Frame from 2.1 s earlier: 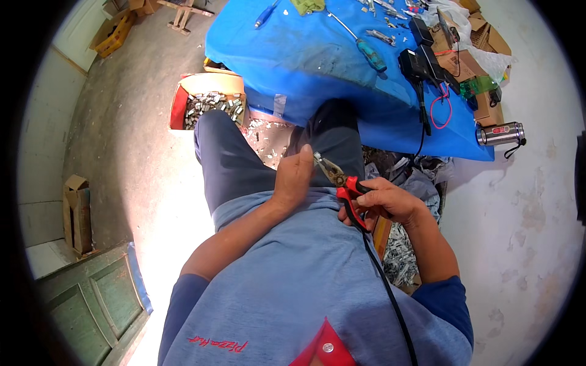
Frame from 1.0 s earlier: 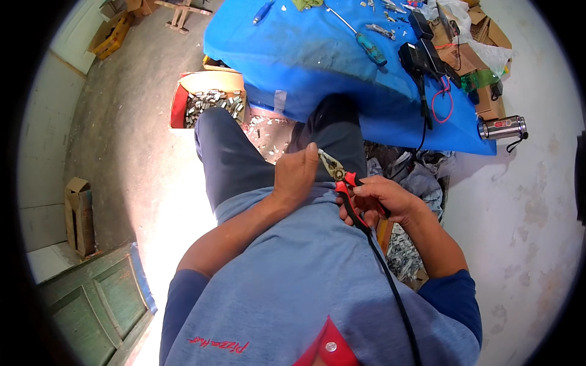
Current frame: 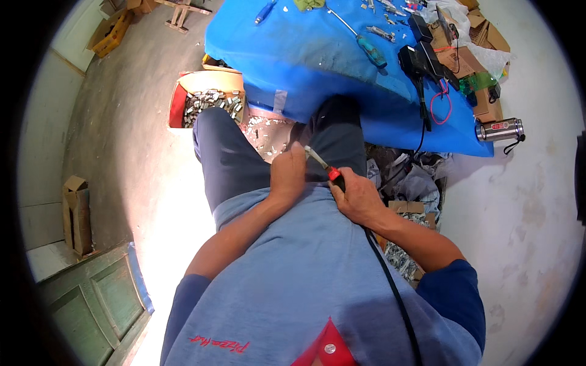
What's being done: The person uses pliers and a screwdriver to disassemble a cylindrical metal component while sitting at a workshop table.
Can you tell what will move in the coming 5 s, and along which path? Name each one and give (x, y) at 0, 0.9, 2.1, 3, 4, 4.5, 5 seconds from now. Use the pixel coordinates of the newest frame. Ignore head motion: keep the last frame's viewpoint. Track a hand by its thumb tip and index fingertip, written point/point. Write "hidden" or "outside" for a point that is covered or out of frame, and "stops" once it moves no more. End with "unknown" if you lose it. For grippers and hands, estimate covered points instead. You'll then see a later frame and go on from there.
red and black pliers: (334, 174) (341, 170) (334, 171) (331, 156) (340, 156) (337, 177) (334, 178)
small cylindrical metal component: (313, 154) (302, 153) (292, 157) (297, 158) (306, 158) (305, 154) (304, 153)
left hand: (299, 144)/(302, 166) (300, 143)/(300, 161) (296, 141)/(284, 170) (299, 143)/(288, 172) (301, 142)/(303, 170) stops
right hand: (332, 183)/(340, 178) (339, 181)/(331, 175) (334, 186)/(335, 166) (326, 166)/(328, 153) (341, 167)/(329, 159) (348, 193)/(333, 185) (350, 191)/(331, 183)

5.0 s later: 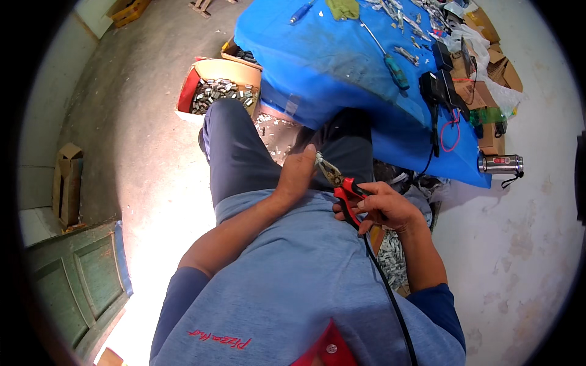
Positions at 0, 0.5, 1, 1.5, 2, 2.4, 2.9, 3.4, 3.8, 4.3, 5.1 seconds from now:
red and black pliers: (345, 189) (349, 188) (349, 190) (351, 191) (354, 193) (354, 193) (357, 192) (353, 194) (354, 195) (354, 194) (350, 153)
small cylindrical metal component: (318, 160) (319, 160) (321, 160) (323, 161) (325, 163) (325, 163) (324, 164) (326, 165) (327, 165) (327, 166) (327, 172)
left hand: (311, 145)/(313, 173) (312, 148)/(311, 175) (316, 149)/(312, 172) (317, 149)/(313, 175) (322, 152)/(315, 174) stops
right hand: (360, 204)/(340, 194) (363, 200)/(344, 192) (364, 201)/(345, 194) (365, 203)/(346, 196) (370, 203)/(350, 197) (370, 203)/(350, 198) (372, 200)/(350, 196) (371, 204)/(350, 199) (370, 203)/(349, 199) (370, 202)/(350, 198) (341, 172)/(343, 153)

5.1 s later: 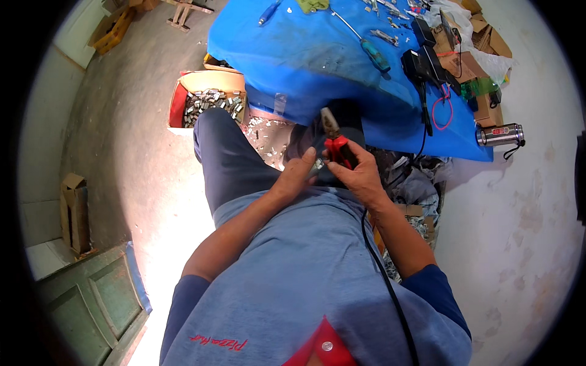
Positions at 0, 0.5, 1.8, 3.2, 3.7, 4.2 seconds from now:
red and black pliers: (337, 145) (327, 153) (332, 151) (359, 178) (344, 181) (341, 179)
left hand: (310, 148)/(312, 178) (308, 151)/(317, 174) (330, 172)/(314, 189) (327, 173)/(316, 188) (323, 173)/(324, 176) (317, 172)/(322, 172)
right hand: (330, 165)/(330, 145) (323, 171)/(321, 145) (327, 167)/(325, 152) (361, 200)/(359, 176) (352, 201)/(354, 168) (348, 202)/(351, 169)

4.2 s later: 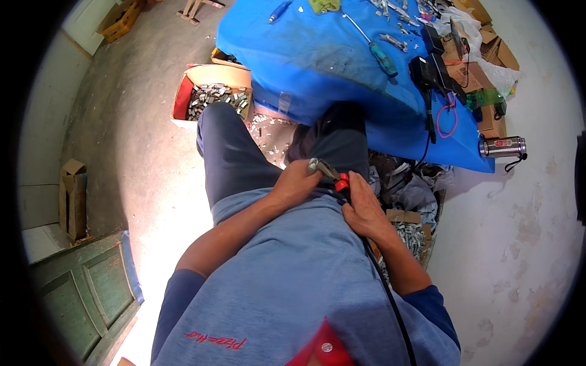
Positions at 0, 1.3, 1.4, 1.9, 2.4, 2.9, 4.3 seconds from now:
small cylindrical metal component: (312, 167) (314, 171) (315, 172) (316, 176) stops
left hand: (318, 172)/(323, 172) (322, 178)/(323, 177) (322, 179)/(324, 179) (322, 183)/(326, 183) (323, 186)/(319, 191) (327, 179)/(322, 188) (321, 188)/(318, 193)
right hand: (348, 204)/(353, 172) (352, 199)/(351, 169) (353, 200)/(352, 172) (350, 200)/(348, 180) (353, 198)/(349, 172) (351, 203)/(351, 176) (345, 200)/(343, 185)

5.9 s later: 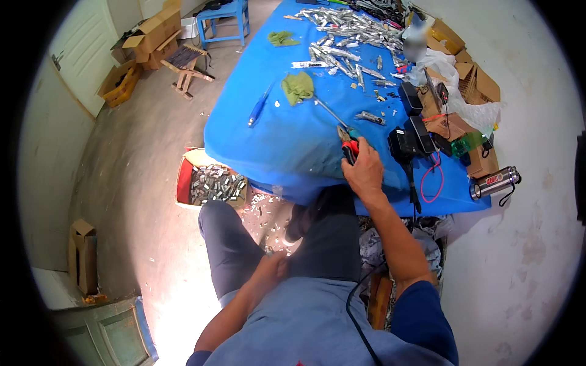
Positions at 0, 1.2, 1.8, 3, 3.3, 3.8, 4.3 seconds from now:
green plastic bottle with yellow cap: (468, 143) (467, 146) (452, 174) (385, 163) (384, 162) (389, 165) (389, 165)
left hand: (284, 251)/(278, 263) (281, 247)/(275, 255) (291, 244)/(285, 253) stops
right hand: (346, 159)/(359, 142) (468, 139)/(477, 140) (442, 180)/(457, 164) (384, 174)/(389, 154) (385, 173)/(390, 152) (389, 177)/(394, 153) (389, 177)/(394, 153)

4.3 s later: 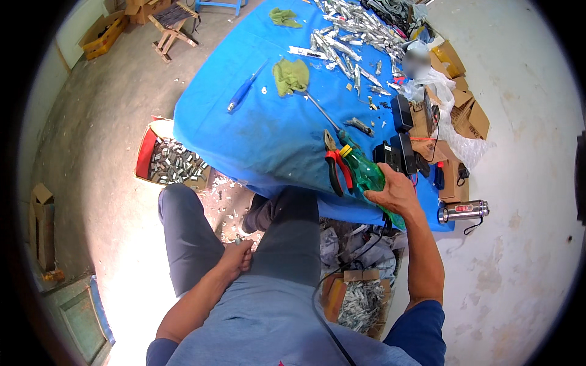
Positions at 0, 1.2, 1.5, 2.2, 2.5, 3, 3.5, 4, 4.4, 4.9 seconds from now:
red and black pliers: (334, 159) (334, 159) (334, 159) (335, 157) (334, 158) (408, 200) (419, 206) stops
small cylindrical metal component: (237, 242) (230, 238) (231, 237) (231, 238) (227, 238) (226, 236) (226, 233) (232, 230) hidden hidden
green plastic bottle with yellow cap: (371, 182) (460, 187) (452, 189) (455, 188) (455, 188) (455, 188) (455, 188) (455, 188) (456, 188) (446, 223)
left hand: (252, 241)/(245, 252) (242, 239)/(235, 248) (242, 239)/(235, 248) (243, 240)/(237, 248) (239, 240)/(235, 248) (239, 237)/(232, 245) (236, 235)/(231, 243) (242, 234)/(235, 241) (242, 234)/(236, 240) (239, 229)/(238, 234)
right hand: (368, 194)/(378, 169) (459, 178)/(468, 184) (448, 180)/(459, 187) (333, 186)/(348, 171) (328, 176)/(337, 171) (417, 213)/(403, 213) (427, 214)/(414, 213) (435, 205)/(439, 208) (449, 182)/(457, 190) (438, 223)/(452, 216)

